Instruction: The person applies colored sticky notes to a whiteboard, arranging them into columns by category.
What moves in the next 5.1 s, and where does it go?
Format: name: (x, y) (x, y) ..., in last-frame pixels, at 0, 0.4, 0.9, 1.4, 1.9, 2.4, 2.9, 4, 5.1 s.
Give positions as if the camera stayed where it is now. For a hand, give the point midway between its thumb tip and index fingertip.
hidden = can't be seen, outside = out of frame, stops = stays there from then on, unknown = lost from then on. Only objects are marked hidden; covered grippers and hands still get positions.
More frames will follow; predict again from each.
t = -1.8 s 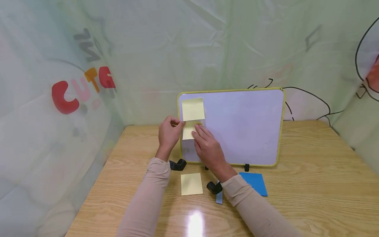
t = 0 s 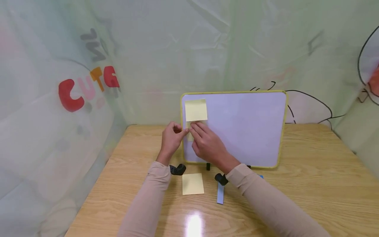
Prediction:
left hand: (194, 130) (193, 131) (194, 131) (196, 134) (198, 135) (198, 138) (198, 139) (195, 154) (198, 184)
right hand: (201, 134) (196, 134) (209, 132) (201, 135) (206, 135) (201, 135) (206, 134) (214, 146) (206, 182)

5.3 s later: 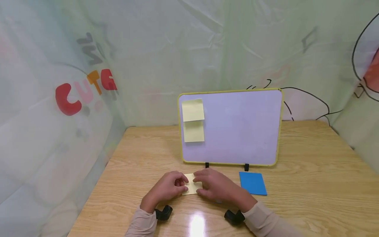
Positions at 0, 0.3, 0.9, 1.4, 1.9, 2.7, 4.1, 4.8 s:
yellow sticky note: (192, 184) (192, 184) (192, 181) (191, 180) (190, 179) (191, 176) (195, 169) (197, 166)
left hand: (196, 186) (196, 187) (196, 184) (195, 184) (193, 181) (193, 179) (194, 180) (198, 182)
right hand: (204, 186) (204, 190) (205, 187) (204, 182) (203, 182) (202, 176) (208, 169) (210, 165)

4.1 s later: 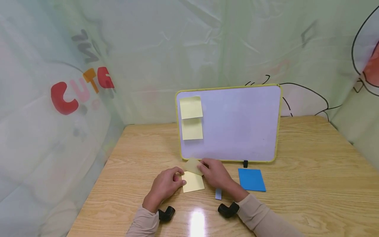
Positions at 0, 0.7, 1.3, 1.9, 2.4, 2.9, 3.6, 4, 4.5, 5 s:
yellow sticky note: (194, 167) (196, 164) (201, 158) (202, 150) (199, 151) (197, 150) (194, 147) stops
left hand: (193, 178) (197, 179) (199, 183) (200, 177) (197, 159) (198, 155) (193, 147) stops
right hand: (206, 166) (209, 162) (214, 156) (216, 153) (214, 154) (209, 153) (206, 151) (204, 152) stops

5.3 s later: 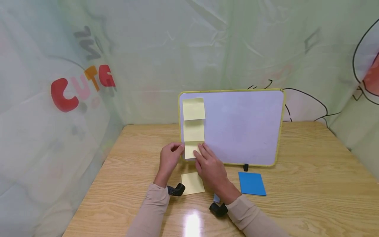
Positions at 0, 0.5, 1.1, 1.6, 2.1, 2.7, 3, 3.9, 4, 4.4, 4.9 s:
left hand: (193, 145) (193, 146) (195, 150) (197, 152) (196, 155) (196, 155) (196, 155) (196, 156) (196, 156) (196, 156) (195, 151)
right hand: (204, 156) (204, 156) (204, 156) (200, 154) (199, 153) (208, 153) (201, 153) (205, 153) (207, 153) (218, 153) (225, 152)

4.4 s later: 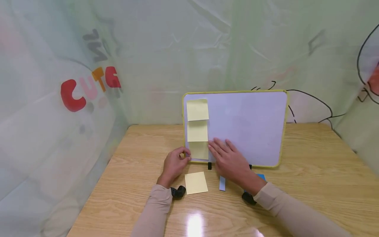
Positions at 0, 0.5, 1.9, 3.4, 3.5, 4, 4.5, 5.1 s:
narrow light blue sticky note pad: (223, 181) (223, 181) (223, 181) (232, 180) stops
narrow light blue sticky note: (223, 181) (223, 181) (223, 181) (232, 179) (232, 178) (232, 177) (234, 175) (235, 174)
left hand: (199, 156) (198, 151) (223, 183) (227, 178) (227, 179) (229, 178) (231, 178) (232, 176)
right hand: (221, 154) (228, 152) (239, 176) (232, 181) (232, 181) (231, 180) stops

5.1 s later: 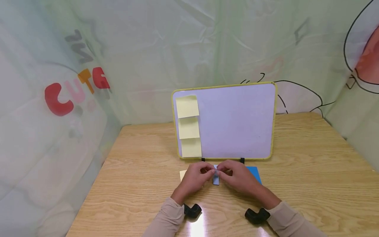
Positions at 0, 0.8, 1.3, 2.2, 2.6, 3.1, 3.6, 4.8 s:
narrow light blue sticky note: (216, 170) (219, 170) (219, 168) (219, 163) (220, 162) (223, 157) (219, 149) (214, 108)
left hand: (224, 170) (225, 171) (232, 184) (230, 187) (229, 188) (229, 187) stops
right hand: (224, 172) (226, 170) (227, 166) (229, 159) (231, 157) (234, 154) (230, 146) (226, 106)

